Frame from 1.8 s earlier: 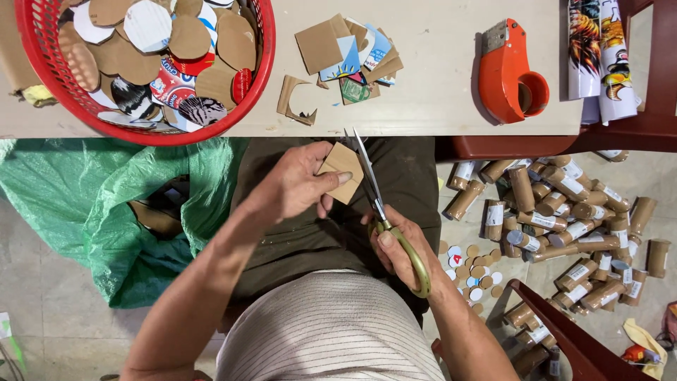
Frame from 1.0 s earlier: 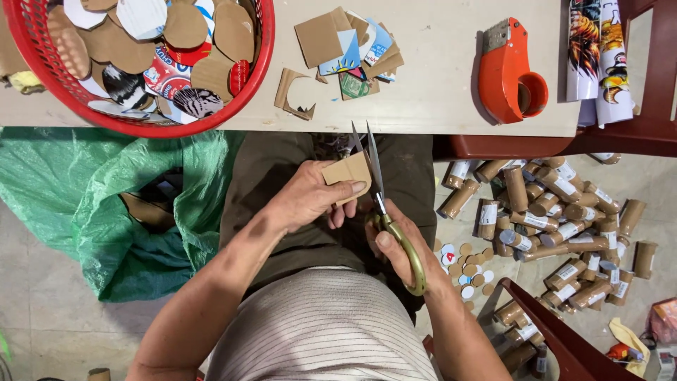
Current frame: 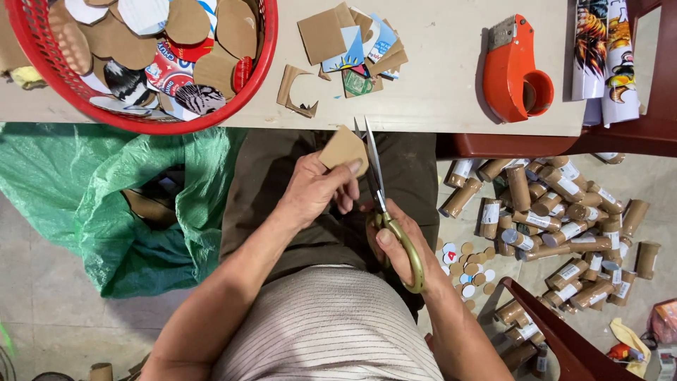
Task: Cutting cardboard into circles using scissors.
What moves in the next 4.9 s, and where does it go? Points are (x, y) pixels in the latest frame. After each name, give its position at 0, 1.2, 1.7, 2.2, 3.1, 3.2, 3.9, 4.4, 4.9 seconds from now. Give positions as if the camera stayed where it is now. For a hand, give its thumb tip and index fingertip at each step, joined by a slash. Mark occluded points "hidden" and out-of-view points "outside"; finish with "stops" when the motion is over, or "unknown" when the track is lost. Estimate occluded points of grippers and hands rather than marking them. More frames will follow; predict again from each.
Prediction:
brass-handled scissors: (383, 208) (383, 209) (379, 212) (379, 212) (382, 211) (379, 211) (380, 218) (374, 221) (400, 204)
brown cardboard piece: (345, 152) (345, 151) (343, 168) (345, 156) (348, 164) (345, 165) (341, 178) (336, 190) (244, 105)
left hand: (354, 164)/(357, 174) (357, 164)/(361, 173) (349, 174)/(346, 187) (353, 172)/(363, 176) (352, 173)/(352, 185) (354, 173)/(357, 182) (347, 183)/(338, 198) (342, 200)/(331, 211) (166, 19)/outside
right hand: (382, 233)/(369, 219) (383, 228)/(366, 222) (384, 230)/(364, 226) (378, 231)/(363, 225) (383, 228)/(364, 225) (382, 229)/(363, 224) (388, 239)/(365, 235) (382, 252)/(360, 233) (407, 227)/(381, 216)

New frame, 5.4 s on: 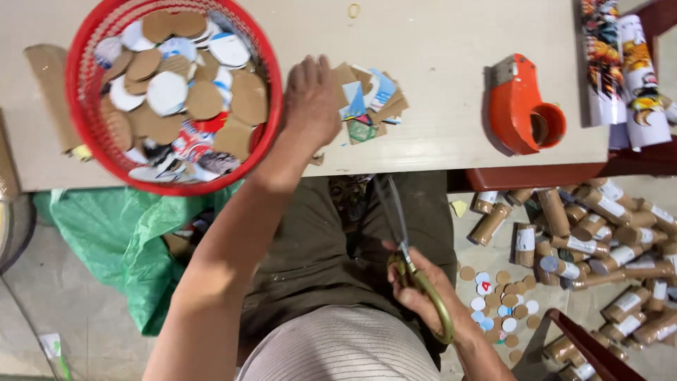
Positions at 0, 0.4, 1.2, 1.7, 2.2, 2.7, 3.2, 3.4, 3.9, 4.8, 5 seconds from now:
brass-handled scissors: (406, 256) (414, 257) (377, 253) (381, 257) (382, 252) (383, 256) (384, 254) (380, 253) (384, 258) stops
brown cardboard piece: (342, 83) (334, 76) (348, 216) (342, 208) (353, 213) (347, 212) (352, 192) (351, 191) (356, 207) (364, 216) (358, 215)
left hand: (322, 111)/(319, 59) (327, 96)/(328, 81) (338, 215)/(345, 215) (340, 206)/(343, 206) (356, 219)/(363, 226) (349, 220)/(350, 233) (350, 216)/(351, 222) (360, 211)/(366, 225) (363, 226)/(352, 245) (362, 224)/(364, 236) (356, 221)/(357, 234)
right hand: (405, 291)/(389, 247) (404, 278)/(397, 242) (371, 291)/(361, 259) (378, 278)/(367, 267) (376, 287)/(375, 267) (381, 283)/(370, 269) (379, 271)/(368, 264) (376, 278)/(366, 262) (387, 283)/(368, 267) (393, 282)/(369, 259) (397, 276)/(371, 268)

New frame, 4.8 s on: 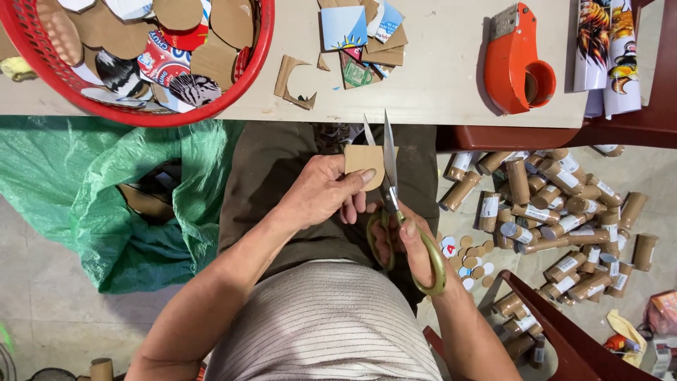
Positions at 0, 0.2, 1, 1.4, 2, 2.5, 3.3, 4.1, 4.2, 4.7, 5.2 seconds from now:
brass-handled scissors: (392, 202) (392, 206) (392, 205) (393, 204) (390, 211) (389, 212) (391, 214) (413, 198) (418, 199) (423, 194) (391, 196)
brown cardboard piece: (364, 167) (358, 166) (360, 161) (362, 162) (351, 166) (351, 177) (351, 175) (122, 33) stops
cardboard piece with blue sun print and brown back: (344, 28) (344, 28) (344, 28) (344, 28) (344, 28) (344, 28) (344, 28) (344, 28) (361, 31) (365, 24) (359, 157)
left hand: (368, 171)/(368, 186) (362, 169)/(360, 183) (365, 171)/(370, 180) (367, 171)/(372, 180) (356, 174)/(354, 186) (359, 182)/(358, 193) (340, 169)/(328, 185) (350, 62)/(343, 18) (344, 63)/(351, 3) (359, 49)/(359, 35) (358, 151)/(370, 156)
right hand: (410, 226)/(370, 210) (410, 222)/(371, 220) (399, 242)/(378, 214) (388, 237)/(383, 224) (388, 230)/(375, 231) (392, 241)/(373, 221) (391, 228)/(375, 225) (422, 218)/(391, 206) (425, 218)/(395, 206) (429, 214)/(396, 200) (387, 237)/(374, 209)

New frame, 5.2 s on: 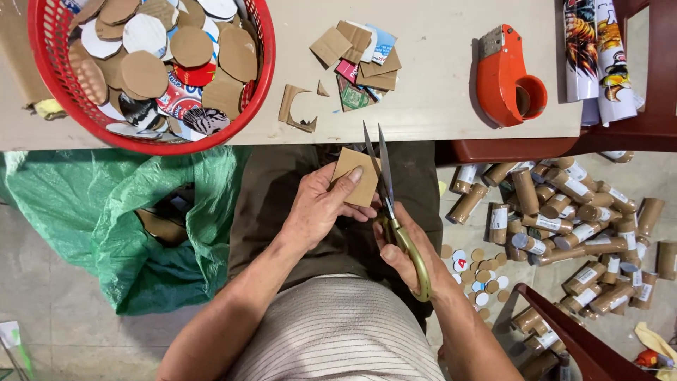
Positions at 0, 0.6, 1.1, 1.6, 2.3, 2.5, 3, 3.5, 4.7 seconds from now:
brass-handled scissors: (390, 212) (386, 217) (388, 225) (382, 225) (383, 227) (384, 229) (380, 225) (385, 217) (382, 222)
cardboard piece with blue sun print and brown back: (357, 177) (354, 180) (349, 180) (338, 196) (342, 180) (340, 175) (338, 160) (352, 176) (351, 185)
left hand: (356, 171)/(369, 175) (356, 175)/(368, 178) (355, 175)/(358, 185) (345, 202)/(345, 201) (341, 191)/(342, 191) (338, 179)/(339, 185) (351, 175)/(356, 179) (363, 190)/(365, 201) (358, 195)/(356, 206)
right hand: (386, 252)/(376, 225) (388, 242)/(371, 227) (387, 245)/(372, 240) (385, 264)/(367, 232) (386, 250)/(369, 241) (385, 248)/(370, 244) (379, 245)/(367, 238) (392, 237)/(368, 229) (390, 247)/(367, 237)

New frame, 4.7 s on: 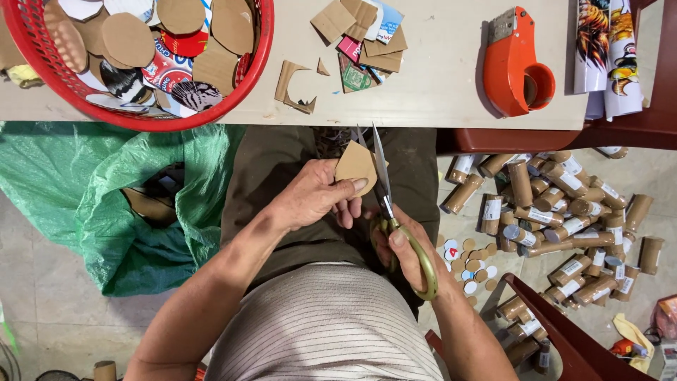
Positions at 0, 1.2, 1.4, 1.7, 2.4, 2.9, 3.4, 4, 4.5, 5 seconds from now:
brass-handled scissors: (387, 210) (392, 208) (392, 211) (390, 210) (410, 198) (418, 188) (425, 165) (394, 176) (394, 191) (389, 193)
cardboard piece with blue sun print and brown back: (355, 169) (359, 170) (354, 171) (356, 182) (277, 74) outside stops
cardboard piece with one black side: (332, 21) (332, 21) (332, 21) (332, 21) (332, 21) (332, 21) (352, 32) (368, 140) (360, 142) (360, 162)
left hand: (363, 180)/(360, 192) (363, 176)/(359, 191) (357, 173)/(355, 189) (358, 179)/(356, 196) (268, 98)/(266, 98) (353, 54)/outside (352, 28)/(347, 39) (362, 134)/(369, 142) (362, 132)/(364, 142) (365, 162)/(365, 171)
right hand: (397, 235)/(369, 224) (402, 230)/(374, 224) (400, 231)/(375, 229) (396, 245)/(375, 215) (421, 223)/(390, 212) (429, 205)/(394, 200) (429, 194)/(397, 167) (396, 203)/(376, 191) (394, 212)/(373, 205) (388, 228)/(380, 214)

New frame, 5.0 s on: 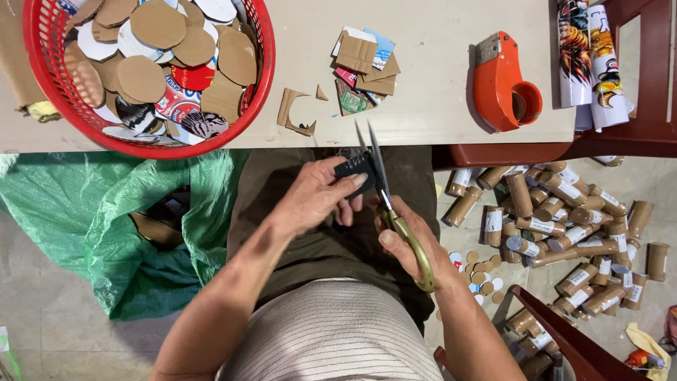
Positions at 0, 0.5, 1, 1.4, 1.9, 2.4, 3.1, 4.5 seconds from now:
brass-handled scissors: (385, 202) (389, 205) (388, 206) (387, 207) (385, 207) (384, 213) (383, 217) (401, 208)
cardboard piece with one black side: (355, 175) (353, 162) (351, 151) (353, 161) (352, 164) (348, 166) (329, 150) (205, 58)
left hand: (360, 175)/(361, 183) (356, 168)/(354, 176) (358, 157)/(353, 162) (360, 168)/(364, 172) (358, 170)/(352, 180) (348, 174)/(345, 179) (341, 163)/(343, 167) (218, 81)/(208, 77)
right hand: (385, 236)/(379, 224) (394, 227)/(371, 218) (389, 226)/(371, 220) (389, 229)/(378, 228) (385, 234)/(378, 227) (386, 232)/(369, 227) (373, 233)/(369, 232) (401, 227)/(383, 221)

